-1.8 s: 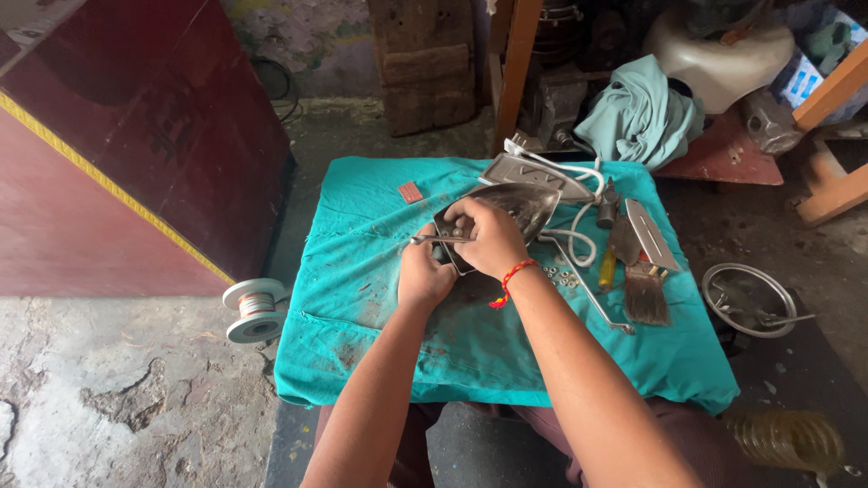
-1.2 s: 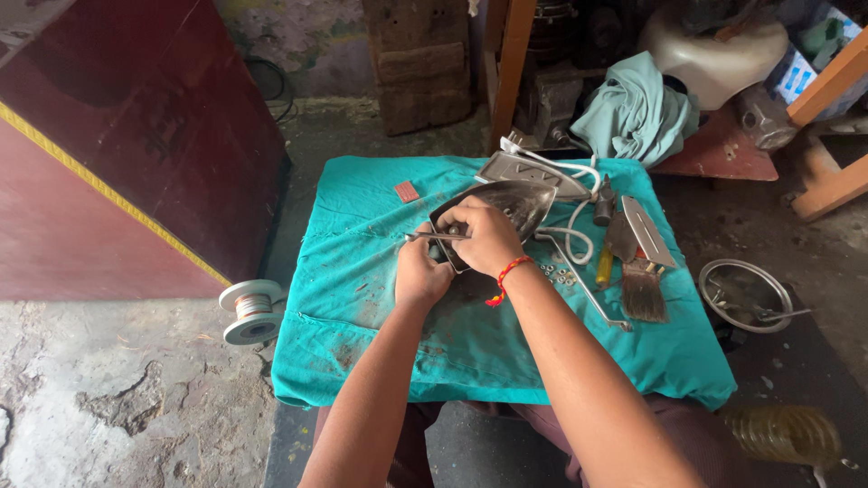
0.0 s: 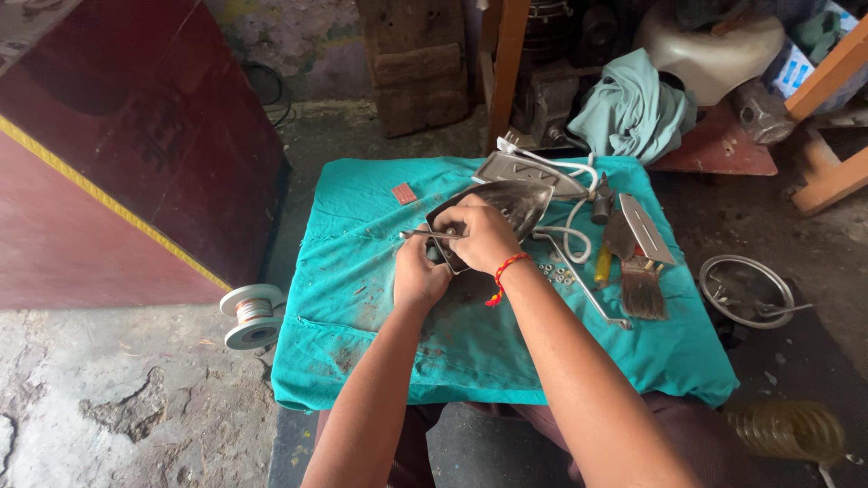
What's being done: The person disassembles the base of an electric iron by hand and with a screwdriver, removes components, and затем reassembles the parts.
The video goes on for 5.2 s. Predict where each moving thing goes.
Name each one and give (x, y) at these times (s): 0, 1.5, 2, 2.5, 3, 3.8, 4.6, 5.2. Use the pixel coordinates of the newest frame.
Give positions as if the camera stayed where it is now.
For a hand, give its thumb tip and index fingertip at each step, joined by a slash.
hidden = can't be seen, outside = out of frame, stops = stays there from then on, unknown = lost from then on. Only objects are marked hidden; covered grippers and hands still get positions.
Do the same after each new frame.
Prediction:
metal iron shell with black handle: (502, 209) (503, 209) (476, 225) (485, 219) (481, 212) (476, 207) stops
silver ring spanner: (443, 235) (445, 238) (499, 192) (576, 247) (567, 275) stops
left hand: (456, 256)/(442, 238) (455, 258)/(442, 239) (453, 260)/(439, 240) (455, 256)/(439, 234) (468, 251)/(441, 234) (463, 247)/(431, 218) (462, 249)/(433, 214) (467, 251)/(432, 210)
right hand: (448, 242)/(438, 229) (448, 242)/(441, 229) (485, 184)/(482, 178) (555, 261)/(560, 252) (536, 249)/(531, 238) (504, 231)/(532, 218) (479, 226)/(473, 230) (486, 229)/(477, 227)

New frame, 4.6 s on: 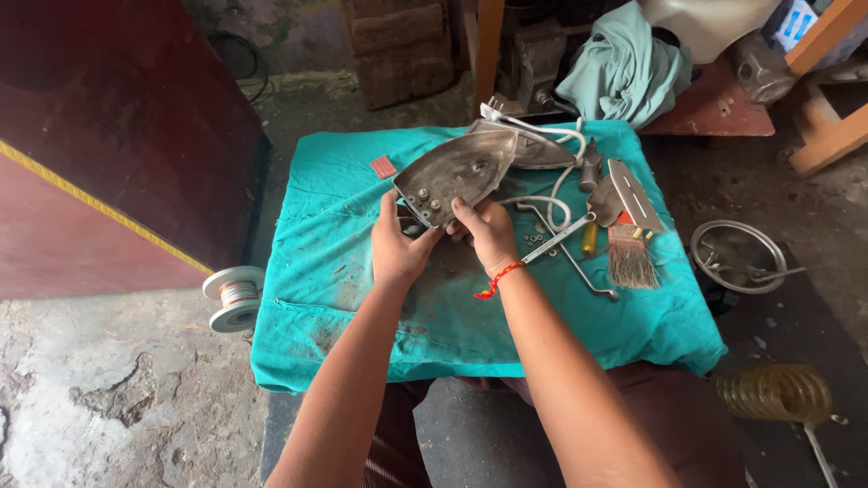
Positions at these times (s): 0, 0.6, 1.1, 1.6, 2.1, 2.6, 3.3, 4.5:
left hand: (441, 226)/(409, 190) (446, 227)/(409, 186) (447, 226)/(423, 202) (446, 227)/(421, 195) (444, 231)/(421, 200) (448, 230)/(420, 204) (437, 217)/(423, 209) (425, 214)/(418, 188)
right hand: (459, 201)/(453, 205) (465, 204)/(457, 202) (466, 203)/(459, 197) (465, 202)/(457, 200) (463, 198)/(457, 199) (477, 195)/(467, 202) (466, 173)/(457, 194) (444, 216)/(443, 203)

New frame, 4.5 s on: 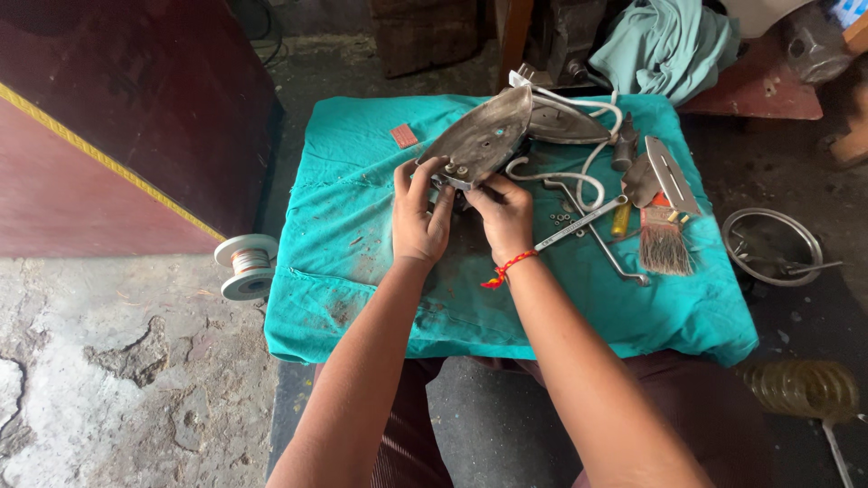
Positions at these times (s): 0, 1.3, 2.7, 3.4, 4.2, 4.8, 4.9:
metal iron shell with black handle: (479, 138) (476, 128) (487, 124) stops
left hand: (448, 187)/(443, 158) (448, 181)/(441, 164) (454, 158)/(455, 150) (460, 155)/(460, 145) (459, 150)/(461, 143) (461, 156)/(459, 140) (463, 158)/(463, 144)

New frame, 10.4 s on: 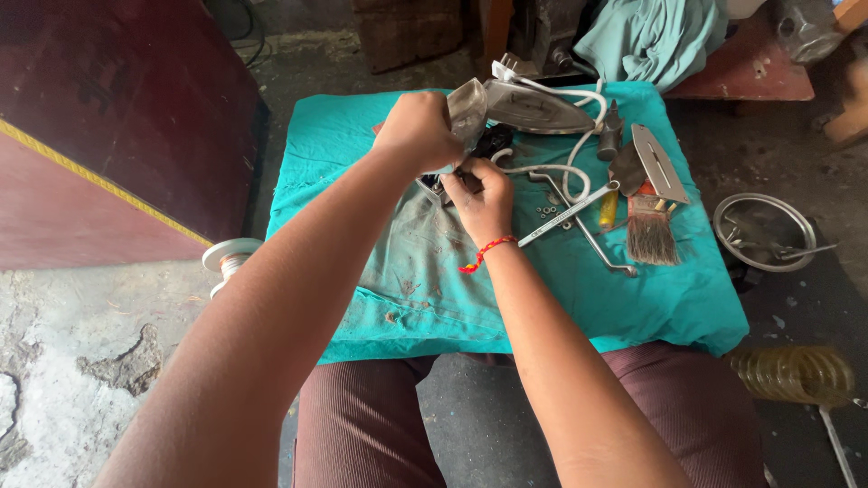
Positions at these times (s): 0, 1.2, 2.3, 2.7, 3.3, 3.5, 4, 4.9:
metal iron shell with black handle: (465, 117) (462, 119) (449, 125) (447, 124) (462, 140) (474, 139) (475, 149) (475, 151)
left hand: (451, 150)/(443, 134) (438, 141)/(431, 151) (427, 160)/(441, 188) (446, 159)/(455, 182) (442, 180)/(455, 193) (448, 185)/(453, 191) (441, 191)/(445, 189) (445, 183)/(452, 179)
right hand: (445, 174)/(454, 173) (443, 173)/(452, 171) (463, 165)/(456, 170) (457, 142)/(471, 165) (465, 181)/(474, 200) (472, 185)/(469, 200) (501, 193)/(496, 195) (451, 175)/(443, 166)

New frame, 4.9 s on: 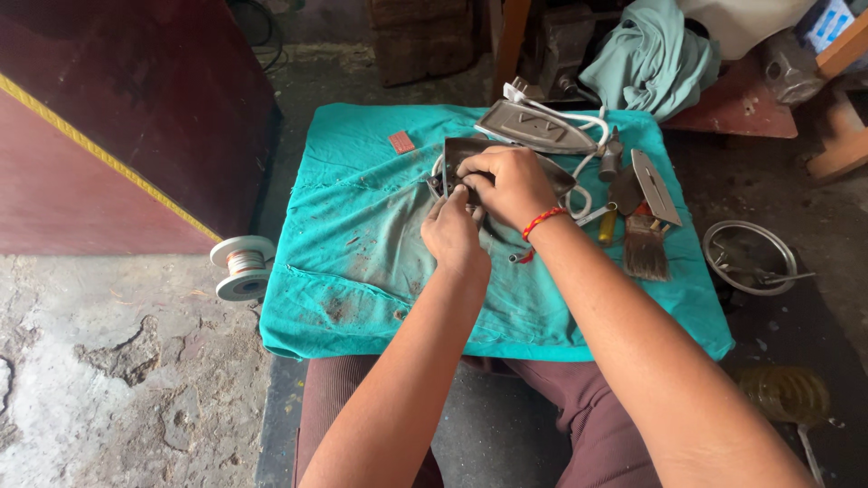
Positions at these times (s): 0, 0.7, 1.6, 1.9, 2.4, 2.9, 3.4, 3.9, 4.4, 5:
metal iron shell with black handle: (491, 160) (496, 172) (495, 176) (499, 182) (496, 184) (480, 159) (487, 169) (485, 172) (495, 181) (487, 159)
silver ring spanner: (578, 225) (578, 225) (563, 201) (514, 156) (496, 149) (508, 199) (558, 128) (506, 169) (504, 163) (498, 213)
left hand: (460, 189)/(466, 185) (454, 190)/(457, 187) (440, 178)/(453, 180) stops
right hand: (469, 180)/(461, 171) (549, 210)/(536, 209) (548, 203)/(536, 193) (488, 164)/(491, 166) (474, 156)/(479, 157) (475, 172)/(480, 189) (518, 141)/(510, 162) (490, 168)/(508, 193) (486, 164)/(514, 187) (479, 185)/(478, 210)

